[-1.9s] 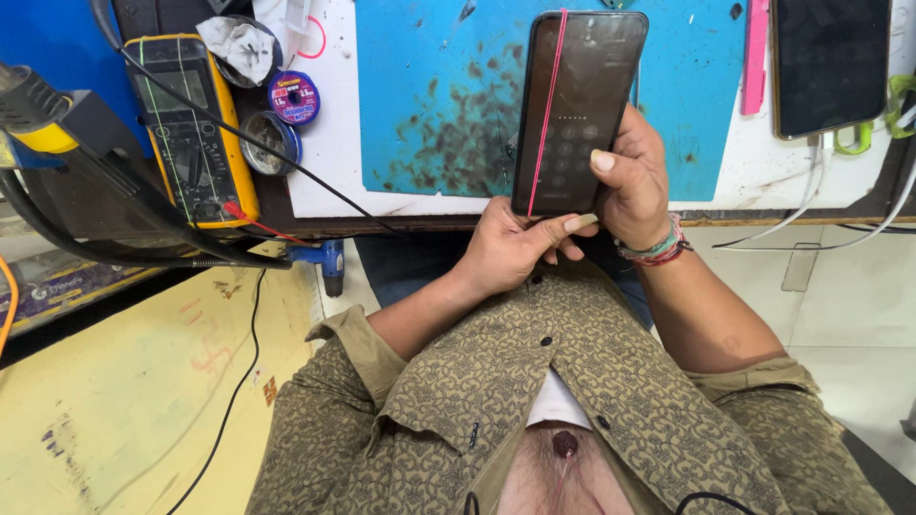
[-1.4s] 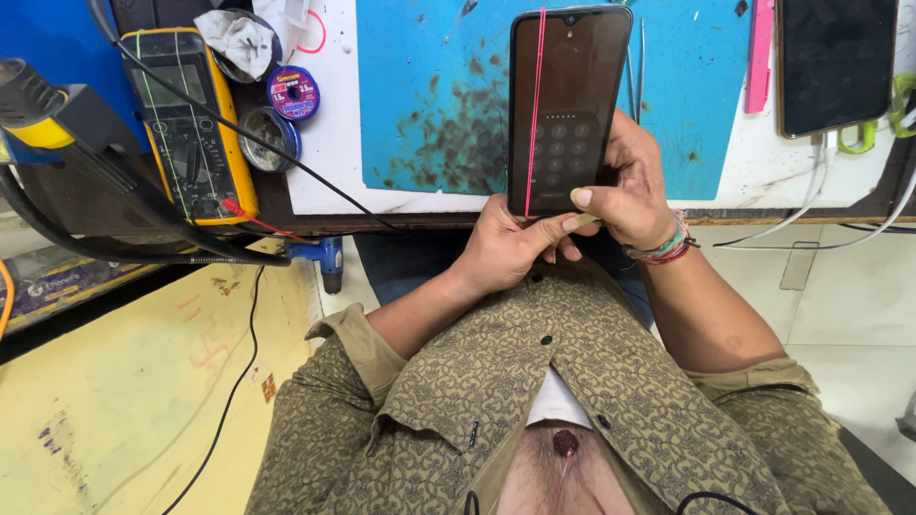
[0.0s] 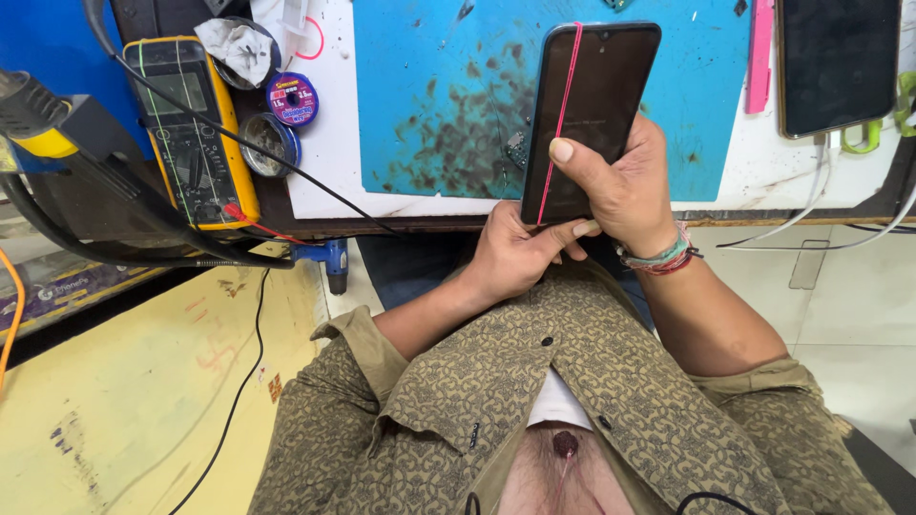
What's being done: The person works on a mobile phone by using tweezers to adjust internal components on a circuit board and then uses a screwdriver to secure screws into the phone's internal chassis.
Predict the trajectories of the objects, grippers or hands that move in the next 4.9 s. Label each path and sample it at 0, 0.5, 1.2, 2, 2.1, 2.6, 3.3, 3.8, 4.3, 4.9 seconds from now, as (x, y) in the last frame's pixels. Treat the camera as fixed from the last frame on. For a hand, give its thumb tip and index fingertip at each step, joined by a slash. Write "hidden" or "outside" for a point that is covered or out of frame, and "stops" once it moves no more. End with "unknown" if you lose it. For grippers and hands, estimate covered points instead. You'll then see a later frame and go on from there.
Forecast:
light blue smartphone: (587, 122) (588, 123) (586, 124) (581, 127) (596, 120) (518, 182) (578, 184) (548, 115) (523, 120) (526, 117)
pink utility knife: (759, 53) (759, 53) (759, 53) (759, 53) (759, 53) (759, 53) (759, 53) (759, 53) outside outside
metal tweezers: (628, 75) (628, 75) (628, 75) (628, 75) (628, 75) (628, 75) (628, 75) (628, 75) (628, 75) (666, 56)
small grey circuit board: (518, 147) (518, 147) (518, 147) (518, 147) (518, 147) (518, 147) (398, 11) (409, 9) (402, 17) (402, 17)
left hand: (583, 229)/(594, 223) (580, 231)/(591, 230) (580, 232)/(593, 229) (579, 238)/(592, 235) (579, 234)/(590, 228) (486, 160)/(532, 144) (480, 80)/(421, 8) (421, 43)/outside (528, 169)/(503, 112) (625, 183)/(632, 118)
right hand: (560, 147)/(555, 131) (578, 176)/(571, 120) (597, 157)/(576, 116) (614, 170)/(564, 111) (637, 144)/(589, 97) (529, 182)/(533, 163) (581, 191)/(603, 177) (563, 148)/(546, 107) (746, 45)/(767, 20) (765, 61)/(757, 45)

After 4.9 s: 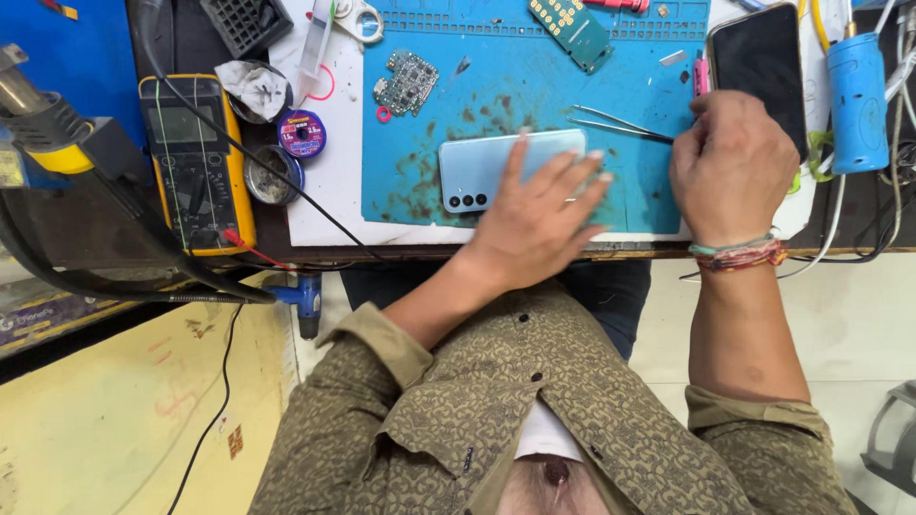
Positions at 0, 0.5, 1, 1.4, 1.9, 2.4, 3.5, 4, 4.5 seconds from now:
light blue smartphone: (511, 170) (514, 174) (516, 176) (515, 173) (517, 172) (521, 173) (534, 177) (527, 173) (537, 163)
pink utility knife: (701, 86) (658, 166) (645, 169) (643, 173) (632, 178) (671, 135) (688, 176) (608, 184) (611, 194)
left hand: (599, 228)/(602, 173) (531, 210)/(502, 141) (531, 216)/(503, 142) (529, 212)/(502, 139) (531, 211)/(501, 139) (536, 213)/(501, 137) (555, 221)/(542, 119) (545, 216)/(536, 123) (556, 204)/(530, 124)
right hand: (706, 131)/(698, 119) (640, 182)/(654, 161) (625, 144)/(629, 134) (604, 148)/(608, 132) (599, 152)/(604, 140) (623, 139)/(613, 135) (637, 173)/(622, 164) (572, 220)/(612, 168) (589, 199)/(618, 178)

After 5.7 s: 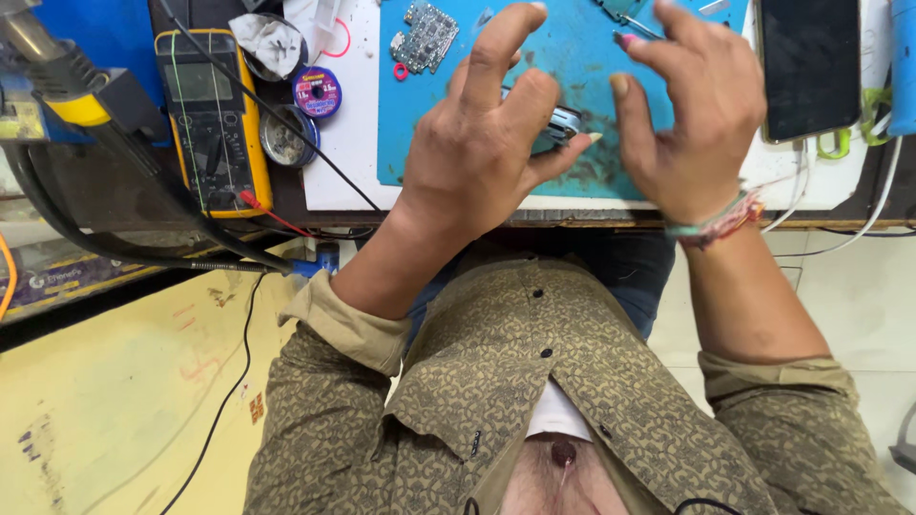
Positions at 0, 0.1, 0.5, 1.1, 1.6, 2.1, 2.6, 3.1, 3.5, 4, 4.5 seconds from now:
light blue smartphone: (552, 119) (552, 119) (553, 119) (567, 127) (525, 112) (520, 114) (503, 103) (433, 77) (530, 151) (533, 139) (530, 134)
light blue phone back cover: hidden hidden (552, 147) (567, 148) (547, 179) (565, 185) (566, 212) (660, 178) (714, 27) (707, 19) (699, 12)
pink utility knife: (630, 43) (661, 68) stops
left hand: (584, 140)/(543, 102) (578, 130)/(540, 95) (539, 131)/(526, 112) (508, 143)/(586, 132) (459, 63)/(566, 94) (457, 32)/(558, 58) (436, 27)/(546, 69) (317, 18)/(442, 11) (566, 142)/(567, 126) (564, 186)/(552, 96) (579, 188)/(571, 137)
right hand: (621, 84)/(636, 67) (606, 117)/(617, 96) (552, 146)/(568, 145) (557, 160)/(590, 138) (576, 211)/(569, 196) (605, 212)/(600, 205) (604, 250)/(611, 236) (722, 214)/(732, 225) (748, 60)/(728, 12) unknown

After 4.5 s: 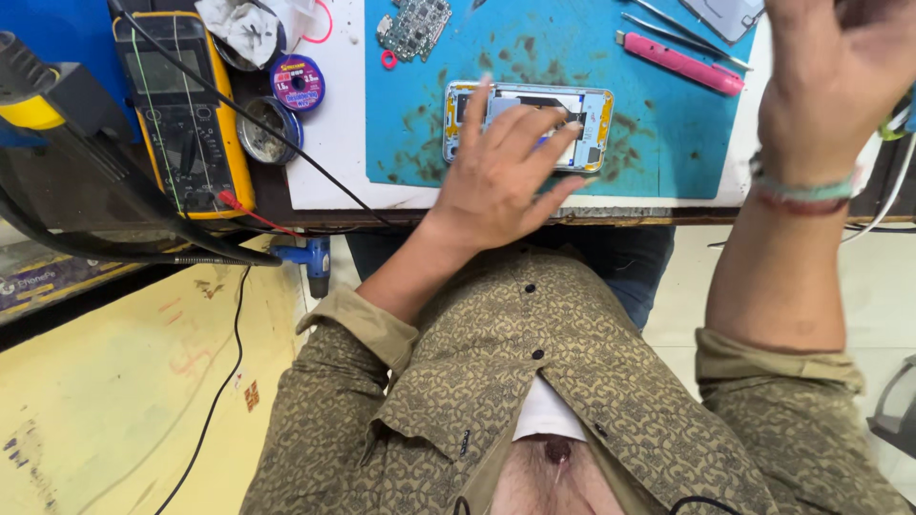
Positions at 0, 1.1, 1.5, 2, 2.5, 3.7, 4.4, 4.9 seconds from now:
red precision screwdriver: hidden (637, 146) (688, 70) (634, 77) (635, 56) (638, 44) (634, 50) (632, 52)
left hand: (579, 184)/(570, 130) (577, 189)/(560, 182) (519, 62)/(533, 3) (546, 152)/(534, 104) (575, 159)/(572, 136) stops
right hand: outside (632, 144)/(700, 105) (689, 71)/(769, 37) (623, 72)/(649, 57) (649, 48)/(654, 25) (669, 39)/outside (648, 36)/outside (669, 46)/outside

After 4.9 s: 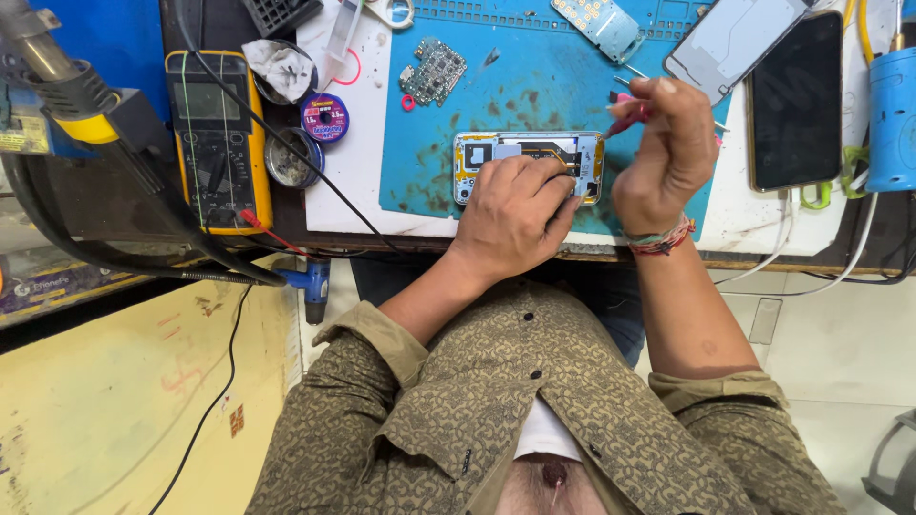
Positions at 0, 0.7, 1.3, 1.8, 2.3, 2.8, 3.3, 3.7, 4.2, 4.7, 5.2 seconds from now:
red precision screwdriver: (627, 120) (634, 113) (631, 110) (639, 105) (637, 139) (623, 128) (610, 131) (595, 127) (596, 128) hidden hidden
left hand: (575, 204)/(571, 184) (535, 176)/(565, 128) (580, 196)/(573, 182) (577, 198)/(573, 177) (571, 184)/(566, 168) (572, 193)/(564, 182) stops
right hand: (658, 117)/(656, 81) (645, 106)/(656, 74) (642, 113)/(650, 80) (632, 104)/(649, 72) (658, 137)/(696, 99) (624, 124)/(645, 100) (592, 129)/(609, 117) (606, 113)/(600, 95) (612, 111)/(601, 92) (609, 118)/(605, 99) (597, 117)/(602, 98)

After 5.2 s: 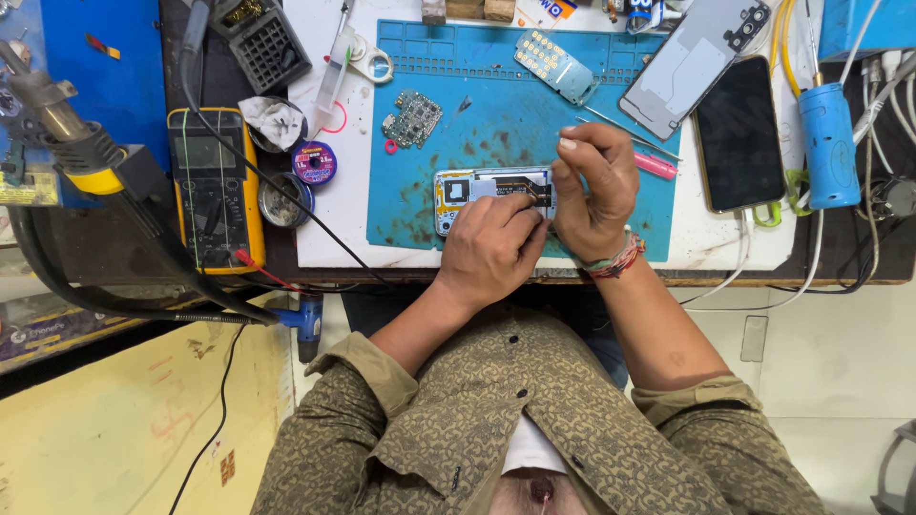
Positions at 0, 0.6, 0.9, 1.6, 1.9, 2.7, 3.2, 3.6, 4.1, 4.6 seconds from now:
red precision screwdriver: hidden (561, 167) (566, 168) (614, 168) (629, 178) (587, 178) (590, 173) (590, 180) (583, 181) (594, 175)
left hand: (544, 229)/(537, 217) (544, 229)/(536, 219) (545, 227)/(537, 217) (546, 222)/(538, 198) (542, 224)/(537, 211) (543, 225)/(536, 217) (546, 228)/(540, 218) (547, 230)/(539, 220) (544, 279)/(553, 268) (545, 248)/(546, 237)
right hand: (561, 158)/(563, 142) (564, 164)/(567, 143) (585, 156)/(572, 133) (625, 167)/(650, 136) (634, 184)/(668, 157) (594, 176)/(596, 158) (605, 170)/(599, 147) (612, 176)/(609, 151) (596, 183)/(590, 160) (605, 174)/(600, 147)

